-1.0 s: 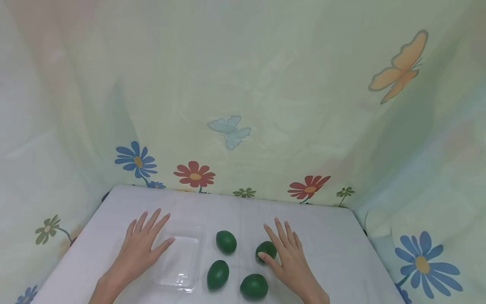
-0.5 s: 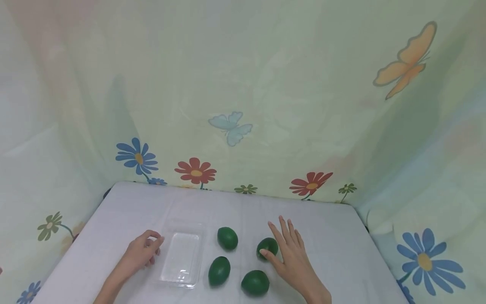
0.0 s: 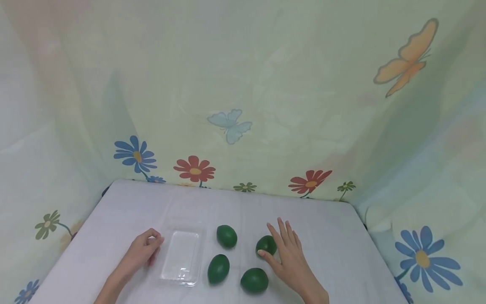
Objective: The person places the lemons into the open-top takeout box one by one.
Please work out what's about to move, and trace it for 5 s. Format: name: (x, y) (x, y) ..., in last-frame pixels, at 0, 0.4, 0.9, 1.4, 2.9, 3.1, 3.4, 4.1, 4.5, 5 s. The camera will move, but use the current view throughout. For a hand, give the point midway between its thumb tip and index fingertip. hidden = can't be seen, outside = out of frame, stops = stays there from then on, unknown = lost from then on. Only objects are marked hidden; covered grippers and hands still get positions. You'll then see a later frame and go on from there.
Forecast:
green lemon: (254, 280) (254, 280) (254, 280) (253, 280) (232, 258) (210, 253) (185, 252) (165, 263) stops
right hand: (274, 238) (275, 239) (267, 262) (258, 280) (237, 260) (217, 256) (193, 255) (172, 264) (174, 269) (176, 268)

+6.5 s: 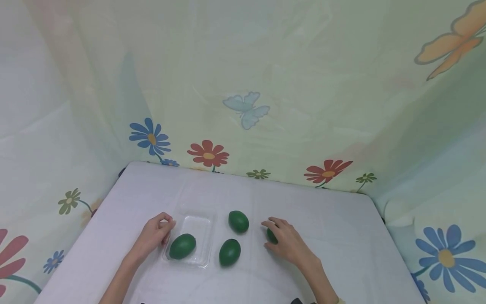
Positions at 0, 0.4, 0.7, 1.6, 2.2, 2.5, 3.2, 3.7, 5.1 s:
green lemon: (273, 235) (274, 235) (275, 235) (235, 222) (194, 220) stops
right hand: (274, 235) (278, 237) (279, 237) (239, 226) (199, 224) (195, 223) (206, 220) (238, 218) (245, 219)

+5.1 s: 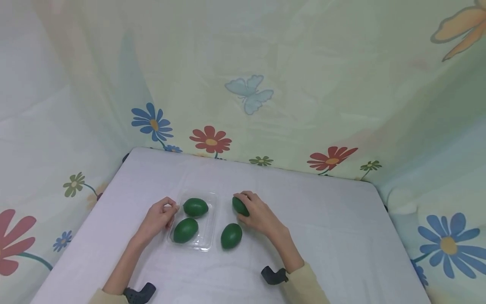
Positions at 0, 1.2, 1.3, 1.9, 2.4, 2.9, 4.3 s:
green lemon: (241, 205) (195, 236) stops
green lemon: (231, 236) (231, 236) (231, 236) (231, 236) (231, 236) (230, 234) (204, 203)
right hand: (247, 206) (199, 240) (200, 240) (204, 238) (231, 234) (234, 241) (208, 207)

